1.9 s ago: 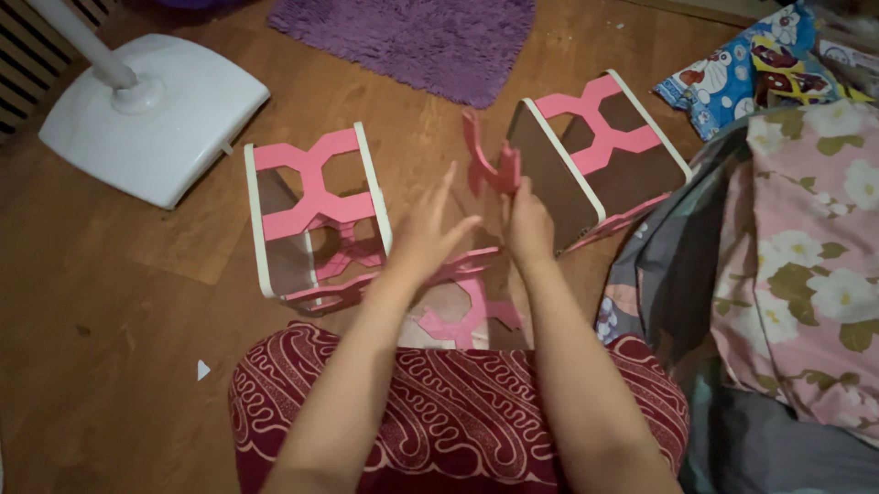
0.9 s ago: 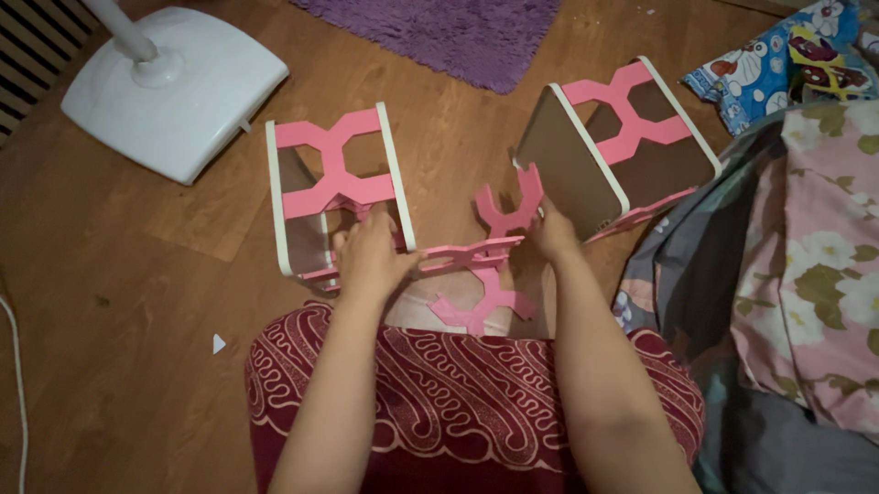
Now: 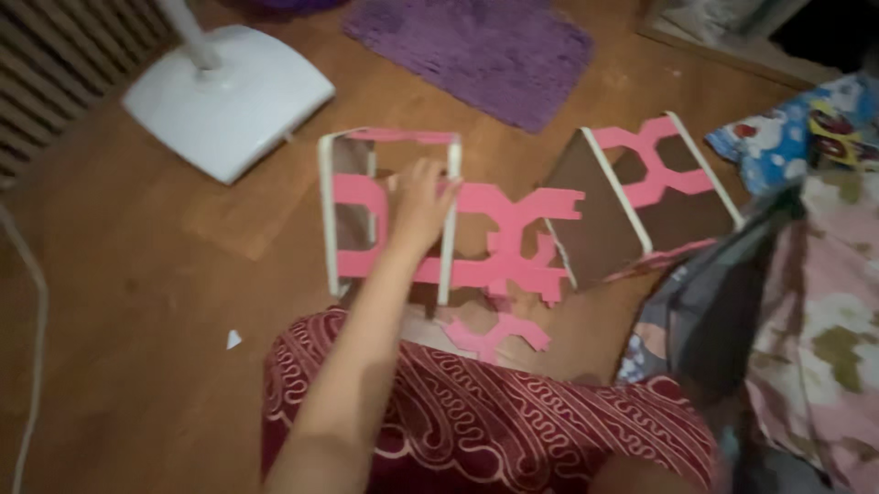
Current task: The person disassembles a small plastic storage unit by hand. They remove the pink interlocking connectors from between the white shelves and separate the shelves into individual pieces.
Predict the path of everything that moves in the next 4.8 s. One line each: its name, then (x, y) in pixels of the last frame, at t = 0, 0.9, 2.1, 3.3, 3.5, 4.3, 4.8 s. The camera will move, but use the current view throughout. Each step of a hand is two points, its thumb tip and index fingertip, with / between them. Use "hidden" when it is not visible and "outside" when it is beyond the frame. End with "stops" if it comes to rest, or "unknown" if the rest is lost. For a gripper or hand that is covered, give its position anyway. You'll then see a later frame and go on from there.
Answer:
white and pink plastic shelf unit: (391, 217) (412, 164) (443, 172) (459, 173) stops
pink X-shaped connector: (510, 239) (519, 167) (523, 217) (513, 262) (511, 265) (512, 265) (512, 249)
pink X-shaped connector: hidden (378, 230) (379, 194) (397, 178) (394, 184) (391, 190) (395, 177)
left hand: (457, 178)/(440, 169) (461, 225)/(458, 176) (444, 226)/(465, 196) (488, 202)/(518, 172) (484, 206)/(519, 174) (509, 195)/(516, 174) (517, 172)/(516, 157)
right hand: (588, 311)/(651, 287) (479, 233)/(486, 186) (483, 230)/(494, 205) (505, 211)/(533, 207) (505, 214)/(532, 206) (503, 221)/(530, 212) (503, 212)/(531, 213)

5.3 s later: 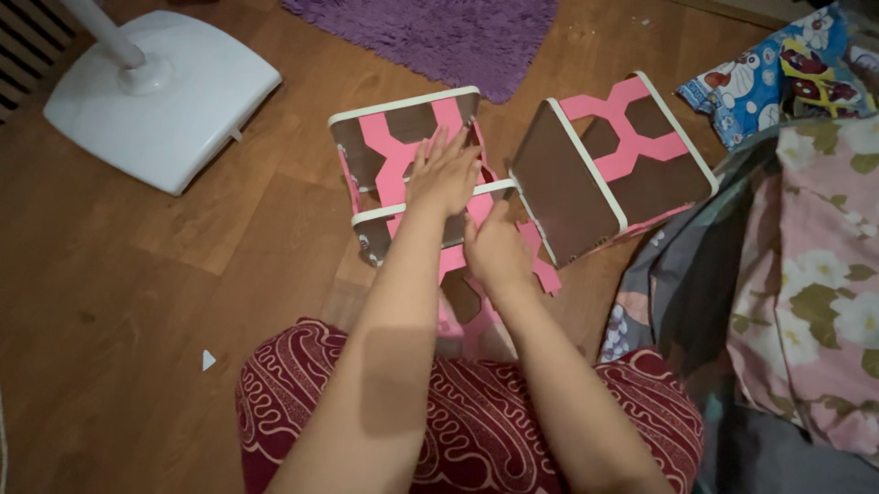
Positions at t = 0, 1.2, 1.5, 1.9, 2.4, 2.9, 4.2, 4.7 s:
white and pink plastic shelf unit: (419, 176) (404, 180) (404, 183) (396, 192) (388, 218) (394, 236) (400, 250) (399, 251)
pink X-shaped connector: (478, 263) (495, 348) stops
pink X-shaped connector: (347, 184) (330, 190) (332, 205) (374, 257) (401, 243) (402, 244) (406, 260) (405, 260)
left hand: (472, 161)/(475, 146) (383, 232)/(377, 219) (394, 216)/(381, 201) (408, 197)/(387, 165) (429, 213)/(426, 173) (449, 218)/(441, 179) (450, 227)/(448, 189) (446, 230)/(449, 191)
right hand: (468, 218)/(497, 215) (486, 239)/(511, 206) (449, 241)/(468, 184) (432, 260)/(438, 205) (460, 226)/(467, 206) (452, 232)/(460, 226) (458, 235)/(464, 209) (457, 235)/(461, 215)

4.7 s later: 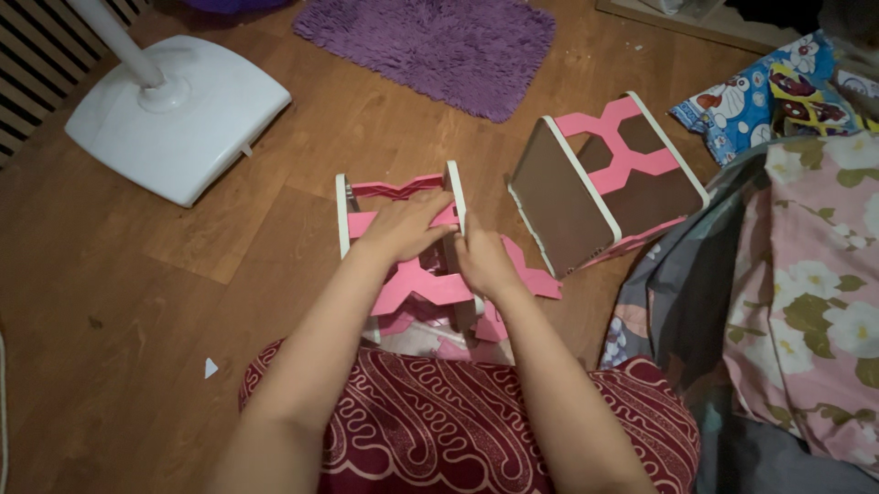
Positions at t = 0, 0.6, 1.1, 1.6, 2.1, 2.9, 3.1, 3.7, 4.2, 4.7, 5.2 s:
white and pink plastic shelf unit: (404, 250) (403, 250) (405, 251) (404, 251) (404, 251) (422, 264) (424, 263) (427, 264) (424, 265) (424, 259) (419, 261)
pink X-shaped connector: (409, 258) (410, 258) (412, 259) (412, 259) (411, 258) (420, 268) stops
left hand: (449, 230)/(452, 192) (448, 230)/(448, 193) (449, 230)/(449, 194) (446, 231)/(444, 195) (447, 229)/(442, 187) (366, 205)/(360, 209) (363, 200)/(358, 211) (365, 200)/(362, 203) (355, 252)/(354, 259) (365, 253)/(366, 251) (349, 255)/(347, 249)
right hand: (459, 235)/(463, 216) (460, 234)/(463, 216) (462, 233)/(466, 210) (461, 232)/(467, 214) (459, 234)/(467, 216) (383, 253)/(386, 216) (381, 252)/(386, 216) (390, 250)/(403, 221) (384, 314)/(386, 278) (368, 322)/(380, 286) (373, 326)/(387, 289)

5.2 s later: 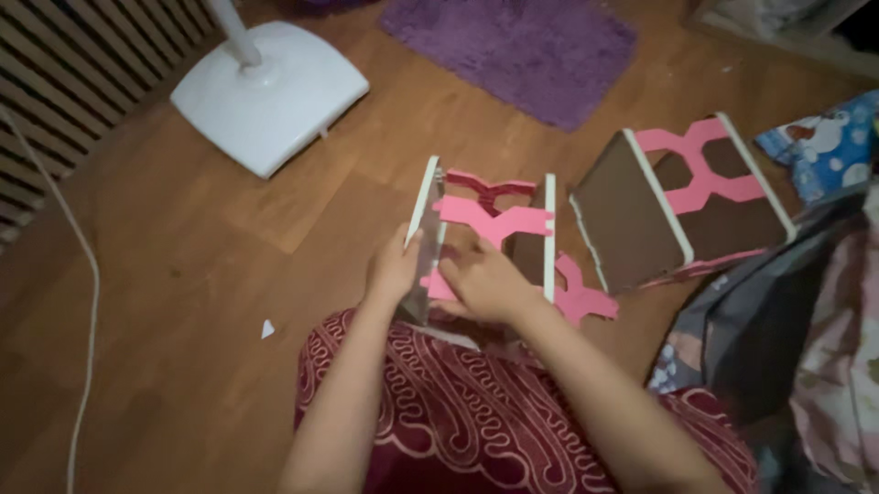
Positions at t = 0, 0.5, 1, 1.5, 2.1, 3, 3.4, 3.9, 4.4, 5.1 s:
white and pink plastic shelf unit: (485, 247) (481, 224) (482, 216) (480, 219) (480, 216) (479, 217) (479, 214) (468, 203) stops
pink X-shaped connector: (489, 250) (486, 216) (484, 216) (481, 224) (480, 220) (480, 222) (480, 217) (471, 212) stops
left hand: (417, 232)/(414, 227) (430, 211)/(400, 190) (548, 268)/(537, 235) (545, 268)/(535, 241) (539, 268)/(528, 243) (541, 270)/(537, 238) (540, 265)/(531, 237) (536, 248)/(526, 220) (537, 246)/(527, 220) (540, 241)/(524, 221)
right hand: (436, 301)/(453, 269) (543, 194)/(555, 183) (539, 218)/(529, 214) (538, 220)/(526, 214) (543, 219)/(528, 215) (535, 219)/(527, 219) (539, 217)/(531, 211) (538, 251)/(531, 206) stops

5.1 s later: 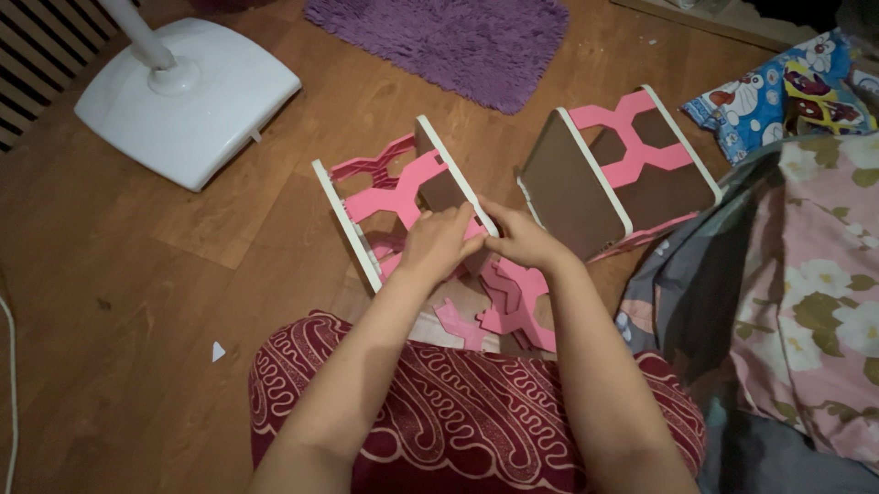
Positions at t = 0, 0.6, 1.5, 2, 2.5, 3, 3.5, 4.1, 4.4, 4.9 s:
white and pink plastic shelf unit: (404, 206) (403, 202) (398, 209) (405, 212) (403, 204) (412, 175) (408, 171) (418, 173) (412, 172) (422, 171)
pink X-shaped connector: (411, 214) (410, 205) (540, 110) (521, 250) (513, 269) (502, 276) (502, 276) (506, 271) (511, 268) (519, 294)
left hand: (484, 236)/(466, 217) (484, 236)/(469, 204) (423, 183)/(404, 158) (356, 202)/(330, 201) (344, 205)/(342, 204) (368, 200)/(356, 187) (362, 209)/(342, 195) (375, 218)/(354, 197) (357, 208)/(345, 195) (377, 214)/(359, 194)
right hand: (487, 241)/(474, 196) (485, 236)/(478, 188) (550, 168)/(565, 143) (544, 232)/(550, 225) (522, 263)/(532, 247) (475, 220)/(475, 195) (461, 237)/(463, 213) (481, 293)/(481, 277) (493, 306)/(494, 288) (500, 293)/(503, 288)

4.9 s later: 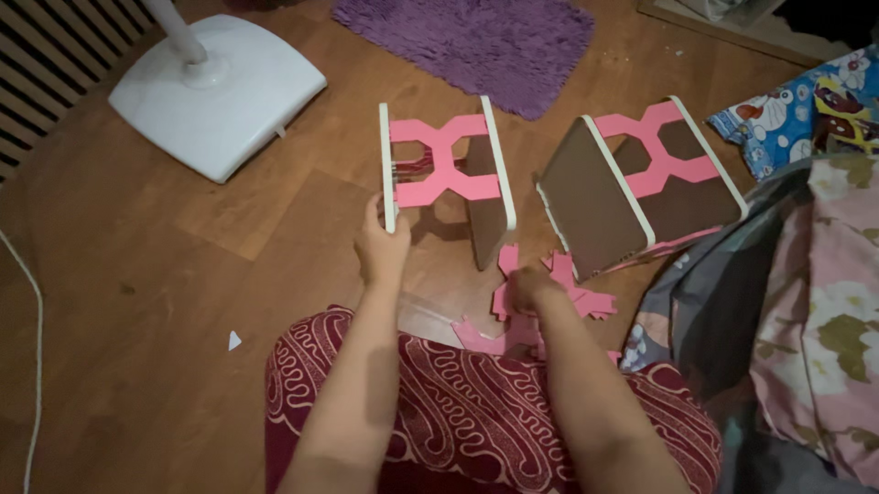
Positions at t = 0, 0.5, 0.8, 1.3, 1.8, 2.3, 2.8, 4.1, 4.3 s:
white and pink plastic shelf unit: (446, 176) (445, 178) (458, 186) (464, 187) (466, 185) (458, 187) (447, 183) (440, 189) (442, 192)
left hand: (400, 216)/(383, 195) (410, 212)/(388, 202) (441, 232)/(401, 189) (457, 242)/(439, 204) (454, 243)/(444, 203) (447, 238)/(434, 207) (474, 227)/(465, 187) (507, 209)/(486, 193) (507, 215)/(485, 196)
right hand: (515, 300)/(518, 296) (464, 263)/(461, 247) (444, 233)/(424, 194) (455, 227)/(446, 198) (458, 225)/(446, 194) (453, 232)/(445, 196) (515, 200)/(522, 175) (516, 217)/(513, 182) (517, 223)/(510, 188)

